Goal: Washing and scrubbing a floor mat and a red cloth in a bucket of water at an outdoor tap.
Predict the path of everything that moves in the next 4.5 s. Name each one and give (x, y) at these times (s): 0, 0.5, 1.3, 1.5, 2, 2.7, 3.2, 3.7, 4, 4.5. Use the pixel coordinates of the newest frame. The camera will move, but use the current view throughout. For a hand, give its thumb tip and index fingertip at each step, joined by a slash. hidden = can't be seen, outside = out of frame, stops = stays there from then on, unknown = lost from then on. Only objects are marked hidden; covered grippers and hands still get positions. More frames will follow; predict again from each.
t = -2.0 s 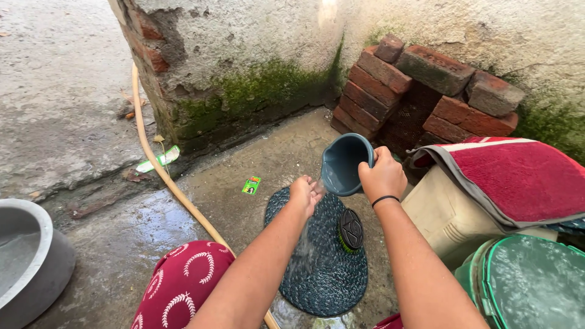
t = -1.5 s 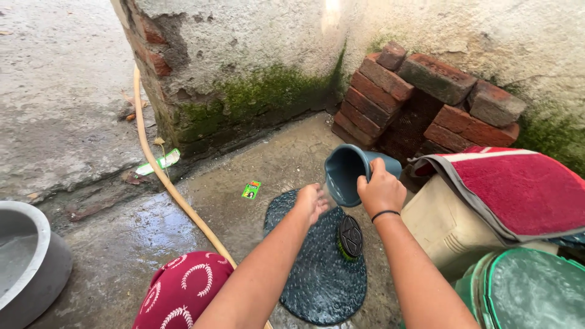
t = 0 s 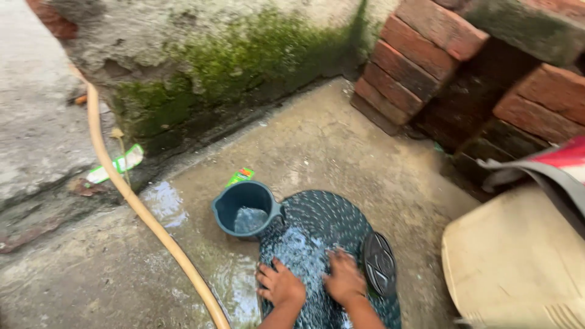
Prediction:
dark teal oval braided mat: (322, 260) (326, 255) (349, 260) (340, 256) (355, 206) (374, 200) (382, 185) (411, 202) (409, 211) (389, 236)
black scrub brush with green bristles: (378, 264) (378, 264) (396, 283) (400, 303) outside stops
left hand: (299, 276)/(271, 258) (275, 259)/(270, 260) (350, 261)/(354, 264) (362, 255)/(363, 255) (388, 209)/(399, 205) (450, 172)/(491, 153) (345, 136)/(369, 124) (345, 130)/(354, 139) (359, 142)/(360, 154) (412, 203)/(384, 196)
right hand: (322, 277)/(330, 251) (339, 287)/(349, 257) (383, 295)/(388, 267) (386, 297)/(389, 269) (404, 237)/(395, 220) (399, 222)/(373, 210) outside/(561, 226) outside outside (569, 264)/outside

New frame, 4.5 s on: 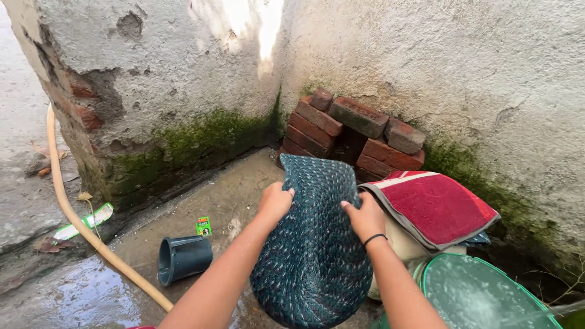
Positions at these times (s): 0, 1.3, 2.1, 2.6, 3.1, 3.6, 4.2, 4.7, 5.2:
dark teal oval braided mat: (314, 240) (282, 234) (286, 212) (312, 215) (388, 228) (546, 285) (509, 305) (514, 317) outside
left hand: (292, 190)/(284, 190) (298, 169)/(303, 166) (252, 146)/(254, 153) (271, 146)/(273, 155) (341, 179)/(318, 158) (484, 258)/(464, 207) (449, 292)/(446, 270) (457, 292)/(471, 275) (513, 275)/(508, 265)
right hand: (344, 202)/(358, 198) (310, 204)/(308, 210) (335, 234)/(328, 198) (365, 233)/(366, 209) (446, 225)/(460, 224) outside outside/(552, 312) outside/(551, 321) outside

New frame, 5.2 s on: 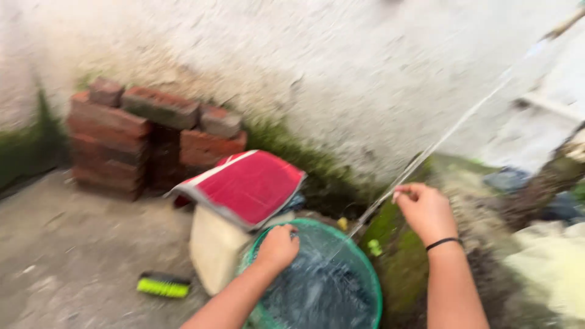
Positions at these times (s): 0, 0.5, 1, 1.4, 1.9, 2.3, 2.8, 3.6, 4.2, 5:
dark teal oval braided mat: (320, 288) (320, 288) (320, 288) (320, 288) (320, 288) (320, 288) (320, 288) (285, 264) (287, 244) (290, 268)
left hand: (296, 239)/(294, 231) (458, 84)/(445, 89) (542, 23)/(517, 36) (526, 23)/(506, 51) (434, 59)/(417, 75) (391, 97)/(382, 98) (319, 241)/(314, 230) (277, 287)/(272, 257) (284, 262)/(279, 242) (262, 276)/(272, 260)
right hand: (396, 197)/(400, 193) outside outside outside outside (392, 91)/(391, 95) (323, 235)/(319, 225) (295, 285)/(295, 260) (301, 262)/(308, 248) (319, 287)/(319, 265)

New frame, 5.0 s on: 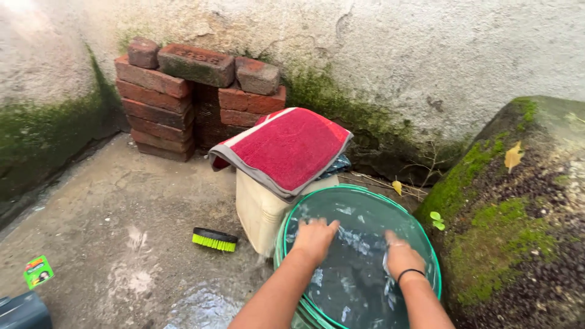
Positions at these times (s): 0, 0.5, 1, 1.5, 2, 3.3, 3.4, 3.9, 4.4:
dark teal oval braided mat: (358, 242) (361, 230) (360, 235) (363, 229) (355, 230) (351, 230) (349, 231) (350, 232) (354, 234)
left hand: (322, 242)/(334, 226) (321, 237)/(333, 212) (323, 238)/(329, 219) (321, 230)/(327, 224) (319, 235)/(321, 225) (348, 239)/(352, 226) stops
right hand: (387, 258)/(387, 234) (388, 244)/(392, 223) (396, 250)/(389, 228) (402, 240)/(395, 219) (387, 241)/(386, 224) (372, 236)/(372, 231) (372, 233)/(374, 232) (373, 238)/(373, 233) (379, 231)/(378, 230)

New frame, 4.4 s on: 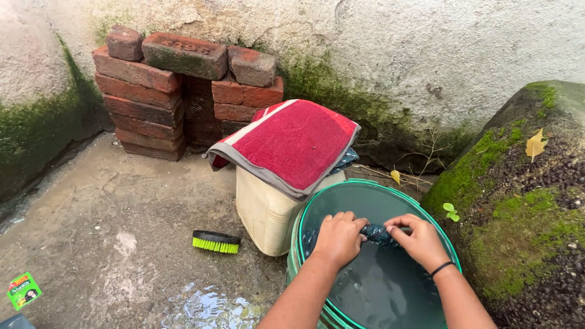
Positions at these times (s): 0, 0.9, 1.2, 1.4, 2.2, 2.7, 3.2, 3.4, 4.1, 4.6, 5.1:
dark teal oval braided mat: (376, 234) (367, 232) (363, 232) (370, 232) (374, 226) (383, 222) (375, 224) (369, 225) (375, 216) (377, 209) (374, 201)
left hand: (363, 238)/(366, 224) (360, 241)/(351, 225) (338, 251)/(339, 226) (344, 243)/(341, 227) (337, 242)/(347, 216) (347, 233)/(346, 215) (355, 236)/(355, 213) (350, 238)/(350, 212) (341, 229)/(341, 206) (346, 224)/(343, 200) (340, 208)/(342, 189)
right hand: (391, 227)/(390, 226) (377, 251)/(381, 226) (395, 250)/(382, 225) (400, 246)/(392, 225) (409, 246)/(408, 223) (415, 233)/(419, 211) (395, 251)/(399, 217) (389, 250)/(393, 219) (409, 229)/(410, 209) (404, 229)/(406, 201) (399, 215)/(406, 192)

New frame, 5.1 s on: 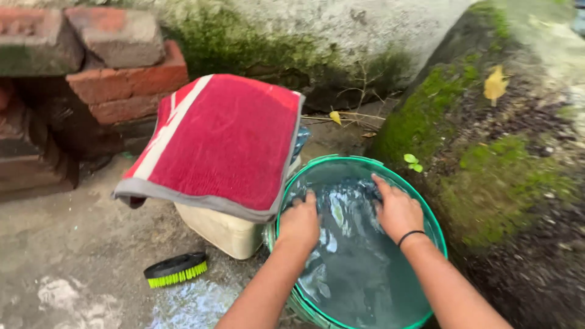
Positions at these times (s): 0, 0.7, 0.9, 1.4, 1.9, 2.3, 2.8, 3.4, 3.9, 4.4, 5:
dark teal oval braided mat: (346, 194) (376, 209) (374, 215) (359, 213) (373, 201) (358, 207) (356, 208) (388, 205) (367, 216) (359, 211) (370, 211)
left hand: (313, 212)/(308, 189) (342, 220)/(338, 197) (337, 232)/(338, 210) (327, 227)/(327, 197) (334, 212)/(324, 188) (331, 228)/(320, 203) (315, 233)/(330, 194) (335, 219)/(333, 195) (337, 240)/(335, 203) (332, 238)/(338, 197) (327, 227)/(336, 198)
right hand: (374, 201)/(374, 175) (410, 241)/(419, 192) (408, 248)/(410, 197) (398, 252)/(398, 203) (419, 229)/(416, 175) (395, 250)/(395, 195) (399, 246)/(385, 199) (439, 217)/(436, 186) (393, 244)/(396, 203) (376, 234)/(387, 204) (407, 221)/(403, 194)

